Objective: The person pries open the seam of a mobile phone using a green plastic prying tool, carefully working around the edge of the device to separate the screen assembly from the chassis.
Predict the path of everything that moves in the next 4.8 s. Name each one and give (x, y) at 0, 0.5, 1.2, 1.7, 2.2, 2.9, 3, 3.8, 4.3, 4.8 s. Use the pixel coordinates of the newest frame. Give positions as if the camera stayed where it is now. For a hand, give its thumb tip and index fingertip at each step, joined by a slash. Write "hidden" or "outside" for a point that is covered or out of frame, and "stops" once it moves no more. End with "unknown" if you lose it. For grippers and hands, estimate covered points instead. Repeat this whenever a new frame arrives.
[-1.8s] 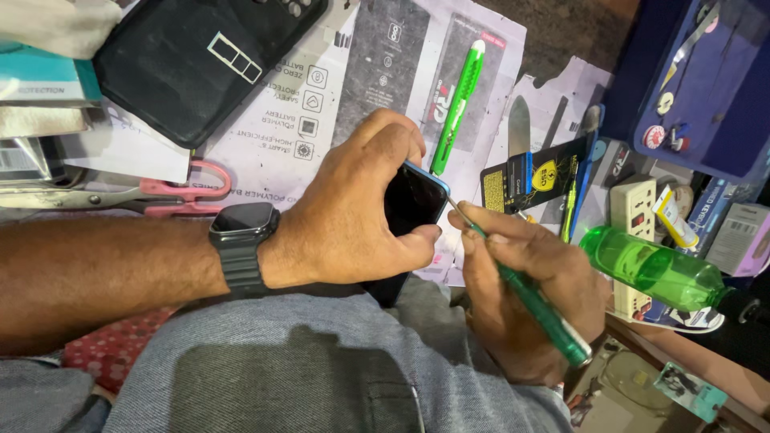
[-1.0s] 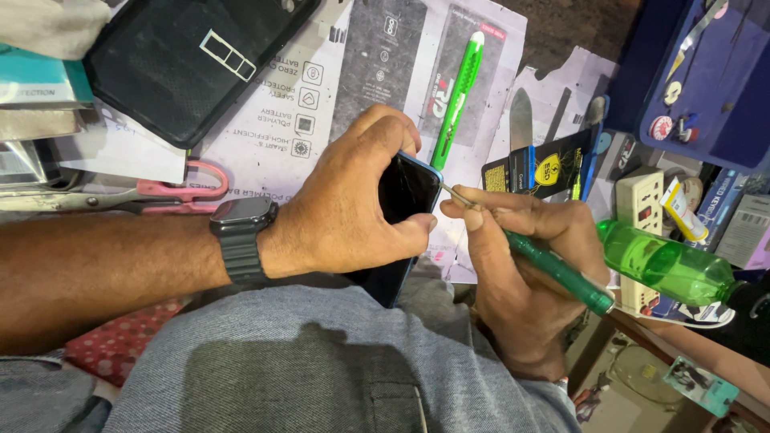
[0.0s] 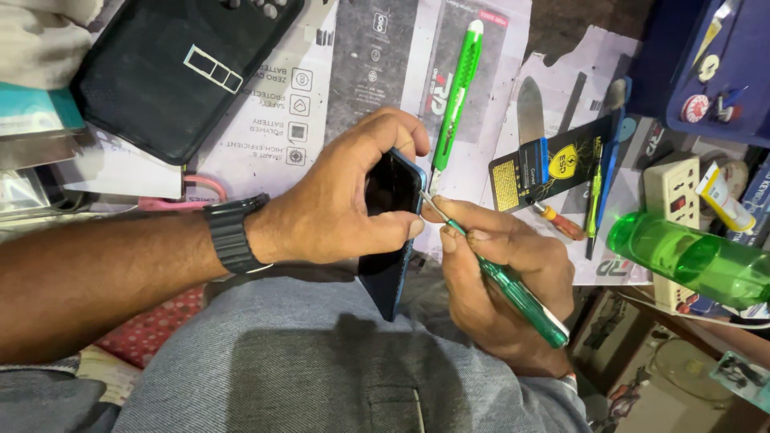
dark green screwdriver: (499, 275) (495, 272) (485, 275) (494, 263) (492, 263) (482, 270) (482, 268) (457, 277) (486, 261) (489, 265)
left hand: (412, 226)/(406, 165) (407, 223)/(414, 165) (401, 223)/(418, 174) (413, 219)/(413, 165) (414, 217)/(416, 162) (414, 214)/(412, 161) (414, 211)/(411, 157) (416, 210)/(403, 162) (417, 207)/(403, 162) (412, 218)/(417, 165)
right hand: (455, 242)/(474, 227) (452, 239)/(455, 232) (436, 235)/(473, 229) (450, 231)/(486, 228) (446, 221)/(484, 224) (439, 223)/(474, 231) (440, 219)/(474, 231) (423, 222)/(455, 232) (445, 219)/(477, 227) (449, 233)/(483, 229)

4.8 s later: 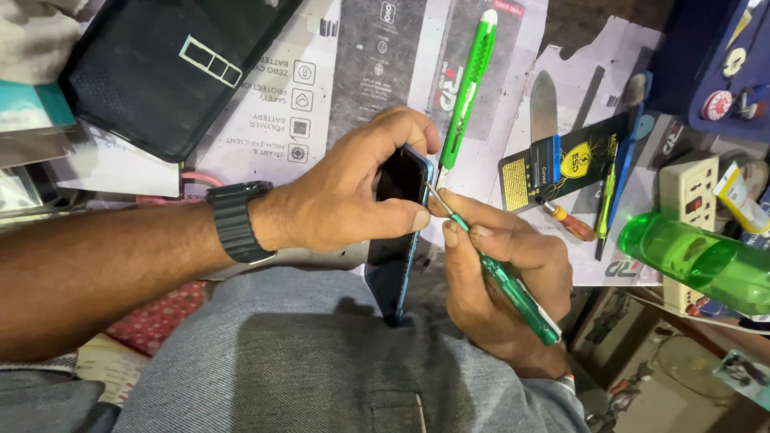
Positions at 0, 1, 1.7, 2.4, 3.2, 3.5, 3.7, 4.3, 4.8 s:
dark green screwdriver: (497, 271) (503, 265) (500, 264) (494, 272) (500, 262) (498, 238) (507, 245) (510, 255) (506, 260)
right hand: (455, 236)/(492, 233) (461, 233)/(495, 225) (457, 233)/(495, 226) (453, 228)/(489, 233) (461, 220)/(495, 218) (452, 197)/(481, 201) (472, 207)/(503, 211) (470, 214)/(504, 217) (469, 225)/(499, 225)

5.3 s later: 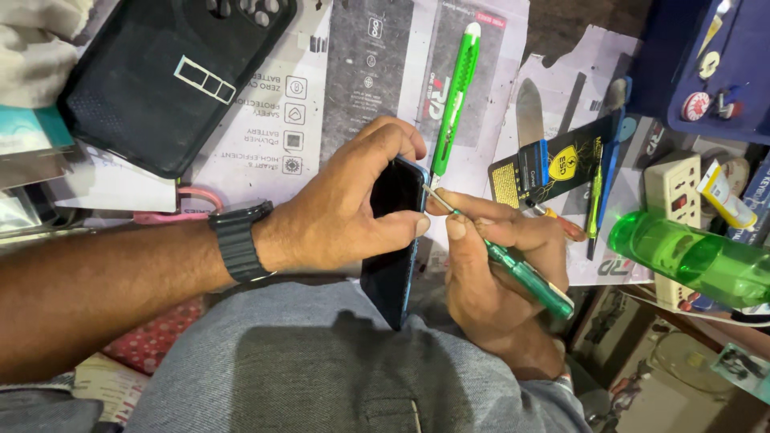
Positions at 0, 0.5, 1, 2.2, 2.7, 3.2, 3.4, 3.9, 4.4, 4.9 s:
dark green screwdriver: (502, 256) (504, 262) (506, 259) (518, 249) (498, 264) (493, 267) (494, 267) (503, 262) (502, 262) (495, 272)
right hand: (461, 221)/(493, 228) (458, 230)/(492, 233) (461, 227)/(491, 230) (470, 216)/(494, 225) (453, 231)/(488, 231) (450, 233)/(485, 232) (452, 234)/(486, 235) (458, 232)/(490, 235) (455, 228)/(484, 232) (451, 241)/(486, 239)

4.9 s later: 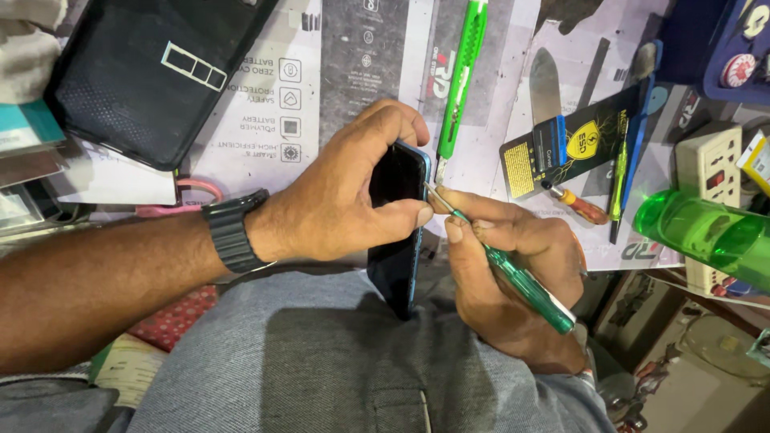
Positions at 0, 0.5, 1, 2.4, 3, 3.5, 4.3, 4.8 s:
dark green screwdriver: (504, 263) (507, 258) (495, 269) (501, 266) (493, 274) (493, 275) (498, 276) (495, 281)
left hand: (419, 213)/(413, 151) (414, 214)/(413, 155) (406, 213)/(414, 151) (407, 250)/(423, 149) (408, 242)/(424, 148) (411, 241)/(423, 150) (406, 215)/(417, 155) (413, 181)/(412, 148)
right hand: (457, 229)/(494, 227) (464, 230)/(497, 226) (450, 241)/(486, 235) (455, 241)/(487, 233) (444, 237)/(481, 235) (442, 236)/(482, 233) (452, 250)/(488, 243) (442, 250)/(481, 248)

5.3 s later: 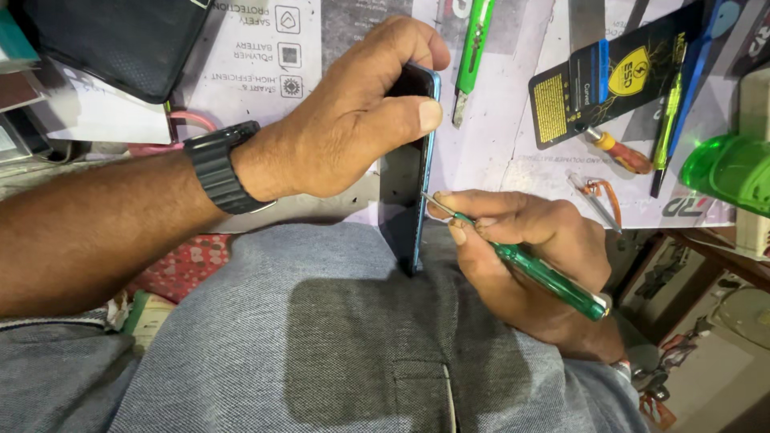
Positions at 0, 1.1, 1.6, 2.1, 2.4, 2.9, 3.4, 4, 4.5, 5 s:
blue-edged smartphone: (409, 171) (417, 181) (401, 176) (399, 159) (394, 157) (379, 164) (371, 190) (374, 185) (381, 183) (383, 182)
dark green screwdriver: (517, 257) outside stops
bright green utility knife: (473, 51) outside (735, 54) (595, 181) (559, 220) (576, 343) (546, 418) (513, 392) (519, 382) (545, 387)
left hand: (427, 114)/(422, 85) (436, 126)/(435, 92) (421, 133)/(416, 92) (412, 153)/(419, 83) (413, 149)/(413, 60) (407, 199)/(371, 108) (406, 215)/(356, 121) (413, 208)/(355, 117) (417, 207)/(358, 110) (415, 204)/(365, 111)
right hand: (462, 237)/(498, 213) (461, 87)/(508, 10) (569, 87)/(583, 49) (475, 136)/(536, 125) (464, 168)/(502, 143) (478, 244)/(536, 236) (460, 276)/(512, 298) (450, 254)/(490, 279) (460, 249)/(505, 272) (468, 270)/(531, 278)

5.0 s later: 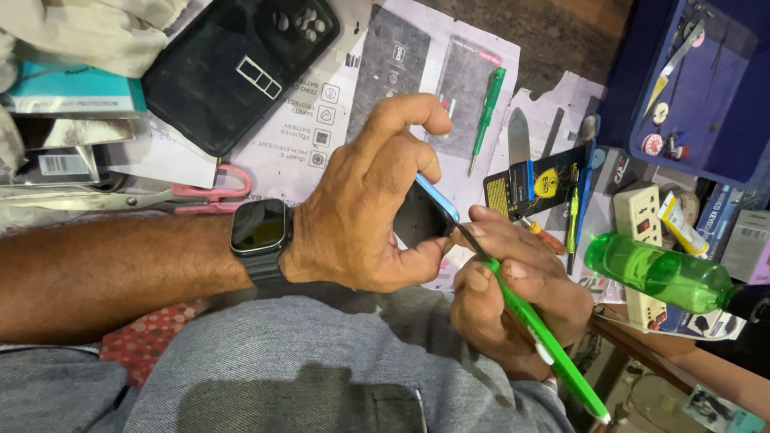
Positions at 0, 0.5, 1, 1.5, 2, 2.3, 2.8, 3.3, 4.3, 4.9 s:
blue-edged smartphone: (423, 216) (422, 218) (419, 210) (416, 161) (429, 163) (429, 160) (453, 167) (452, 162) (424, 162) (434, 221)
bright green utility knife: (537, 328) (534, 329) (581, 315) (465, 140) (475, 174) (478, 173) hidden hidden (679, 153) (560, 246)
left hand: (436, 237)/(426, 170) (437, 240)/(430, 169) (438, 227)/(422, 162) (419, 106)/(407, 99) (413, 110)/(436, 69) (409, 104)/(428, 64) (409, 143)/(455, 73) (422, 144)/(470, 66) (413, 199)/(462, 143) (409, 251)/(420, 227)
right hand: (475, 277)/(522, 262) (476, 277)/(520, 265) (505, 262)/(540, 244) (474, 198)/(491, 160) (470, 190)/(459, 156) (471, 198)/(519, 145) (476, 179)/(453, 156) (469, 179)/(458, 151) (582, 150)/(585, 150) (511, 203)/(517, 175)

